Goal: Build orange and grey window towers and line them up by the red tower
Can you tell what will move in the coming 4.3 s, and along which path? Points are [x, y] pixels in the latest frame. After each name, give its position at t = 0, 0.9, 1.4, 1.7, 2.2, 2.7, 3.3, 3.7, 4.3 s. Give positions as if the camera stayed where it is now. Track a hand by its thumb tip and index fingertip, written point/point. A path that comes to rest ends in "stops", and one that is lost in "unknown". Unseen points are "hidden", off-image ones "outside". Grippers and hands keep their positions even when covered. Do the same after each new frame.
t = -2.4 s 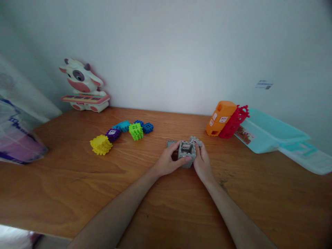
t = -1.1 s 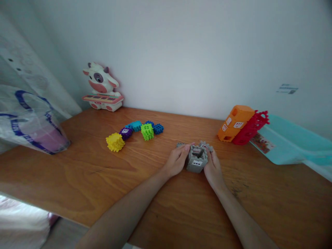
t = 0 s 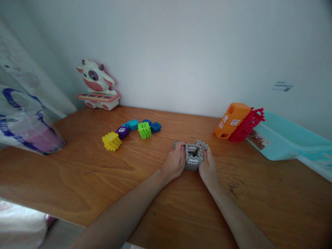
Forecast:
plain grey toothed panel: [177, 144] [180, 148] [175, 137] [172, 138] [171, 139] [180, 141] [183, 143] stops
grey panel with dark window sticker: [202, 145] [205, 146] [205, 145] [207, 143] [209, 140] [206, 140] [197, 150] [196, 152] [195, 153]
left hand: [184, 148]/[188, 147] [182, 152]/[182, 143] [176, 136]/[177, 137] [167, 135]/[174, 136] [172, 136]/[175, 136] [184, 141]/[188, 142] [188, 148]/[190, 138] stops
right hand: [201, 146]/[196, 145] [199, 147]/[205, 140] [199, 146]/[208, 139] [204, 144]/[210, 139] [206, 143]/[215, 136] [209, 143]/[213, 138] [201, 152]/[204, 143] [200, 155]/[203, 146] [193, 159]/[199, 145]

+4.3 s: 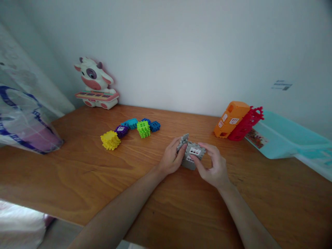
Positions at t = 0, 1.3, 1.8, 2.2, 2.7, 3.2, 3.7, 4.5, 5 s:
grey block tower: [190, 160] [192, 156] [194, 158] [194, 158] [193, 155] [190, 153] stops
plain grey toothed panel: [183, 142] [181, 139] [177, 141] [177, 136] [183, 139] [181, 139] [181, 140] [178, 139] [176, 139]
grey panel with dark window sticker: [195, 151] [195, 150] [196, 153] [197, 154] [195, 152] [189, 147] [188, 141] [193, 136] [194, 137]
grey panel with red window sticker: hidden [197, 142] [197, 141] [200, 140] [201, 144] [201, 145] [204, 143] [203, 144] [214, 146]
left hand: [187, 147]/[190, 138] [183, 138]/[181, 136] [177, 137]/[176, 135] [178, 142]/[185, 141] [197, 168]/[191, 141] [195, 165]/[190, 141] [184, 150]/[189, 139] [183, 141]/[183, 137] [181, 141]/[179, 136]
right hand: [193, 157]/[198, 144] [206, 140]/[192, 141] [206, 140]/[201, 139] [209, 144]/[203, 139] [207, 152]/[200, 148] [204, 151]/[200, 149] [207, 147]/[201, 139] [207, 150]/[199, 148] [207, 144]/[212, 142]

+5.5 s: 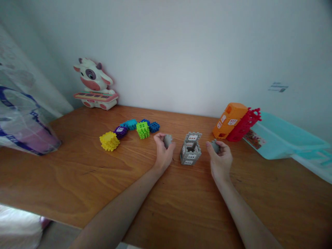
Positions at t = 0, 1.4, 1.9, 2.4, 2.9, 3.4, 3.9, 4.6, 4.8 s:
plain grey toothed panel: [167, 141] [183, 142] stops
grey panel with red window sticker: [215, 147] [212, 145] [210, 140] [205, 142] stops
left hand: [173, 141]/[165, 137] [186, 151]/[182, 134] [187, 150]/[184, 134] [188, 151]/[186, 134] stops
right hand: [209, 142]/[216, 142] [220, 139]/[213, 138] [215, 140]/[210, 134] [206, 147]/[207, 136] [203, 147]/[205, 136] [201, 148]/[206, 136] [202, 149]/[207, 134] [202, 149]/[205, 134] [204, 146]/[204, 135]

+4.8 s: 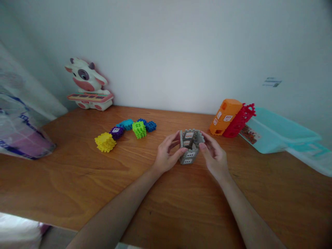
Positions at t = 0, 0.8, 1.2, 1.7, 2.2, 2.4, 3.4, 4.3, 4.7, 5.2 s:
plain grey toothed panel: [181, 139] [188, 147] [186, 145] [169, 144] [173, 145] [172, 145] [174, 140] [182, 145] stops
grey panel with dark window sticker: [189, 135] [192, 137] [193, 137] [186, 139] [186, 138] [185, 137] [192, 139] [191, 141] [192, 140] [194, 141]
grey panel with red window sticker: [199, 138] [201, 138] [202, 139] [198, 140] [196, 141] [196, 140] [198, 147] [195, 150] stops
left hand: [185, 150]/[181, 132] [191, 160]/[188, 140] [189, 155]/[185, 138] [175, 142]/[177, 138] [183, 144]/[183, 143] [183, 143]/[182, 142] [165, 133]/[177, 131] [177, 137]/[186, 133] [176, 136]/[187, 133] [179, 137]/[192, 134]
right hand: [200, 144]/[200, 132] [195, 141]/[193, 138] [197, 142]/[194, 140] [193, 141]/[191, 142] [192, 142]/[191, 143] [190, 143]/[189, 142] [189, 156]/[197, 134] [184, 157]/[193, 137] [184, 157]/[200, 134] [185, 158]/[202, 134]

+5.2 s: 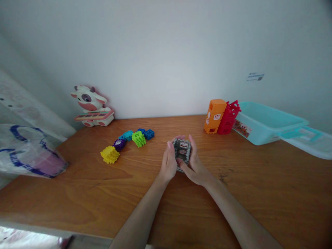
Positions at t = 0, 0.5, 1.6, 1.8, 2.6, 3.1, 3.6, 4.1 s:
grey panel with red window sticker: [188, 152] [190, 153] [192, 151] [192, 150] [193, 150] [191, 145] hidden hidden
left hand: [169, 142]/[182, 138] [171, 143]/[184, 139] [178, 156]/[180, 141] [182, 161]/[180, 145] [185, 167]/[184, 151] [186, 163]/[183, 147] [185, 159]/[178, 148] [186, 157]/[180, 141]
right hand: [179, 160]/[191, 136] [179, 161]/[191, 136] [186, 155]/[186, 141] [189, 157]/[185, 144] [190, 162]/[186, 148] [189, 154]/[187, 144] [189, 154]/[193, 139] [190, 155]/[190, 150]

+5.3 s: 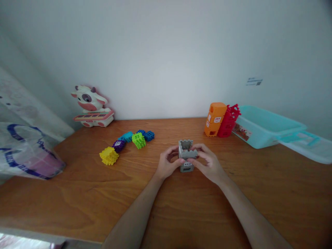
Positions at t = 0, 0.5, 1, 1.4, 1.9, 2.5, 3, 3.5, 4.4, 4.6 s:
grey block tower: [187, 156] [187, 156] [185, 154] [170, 149] [179, 142] [185, 146] [191, 144] [194, 140] [200, 126] [202, 125]
left hand: [184, 160]/[182, 146] [185, 161]/[182, 146] [181, 153]/[182, 145] [160, 141]/[170, 142] [177, 146]/[175, 139] [188, 160]/[178, 145] [189, 163]/[183, 146] [188, 164]/[190, 158] stops
right hand: [189, 159]/[187, 156] [189, 159]/[189, 158] [190, 157]/[190, 151] [183, 159]/[185, 148] [184, 156]/[184, 145] [186, 154]/[189, 143] [190, 151]/[192, 142] [193, 150]/[198, 150] [191, 138]/[191, 137] [194, 137]/[195, 135]

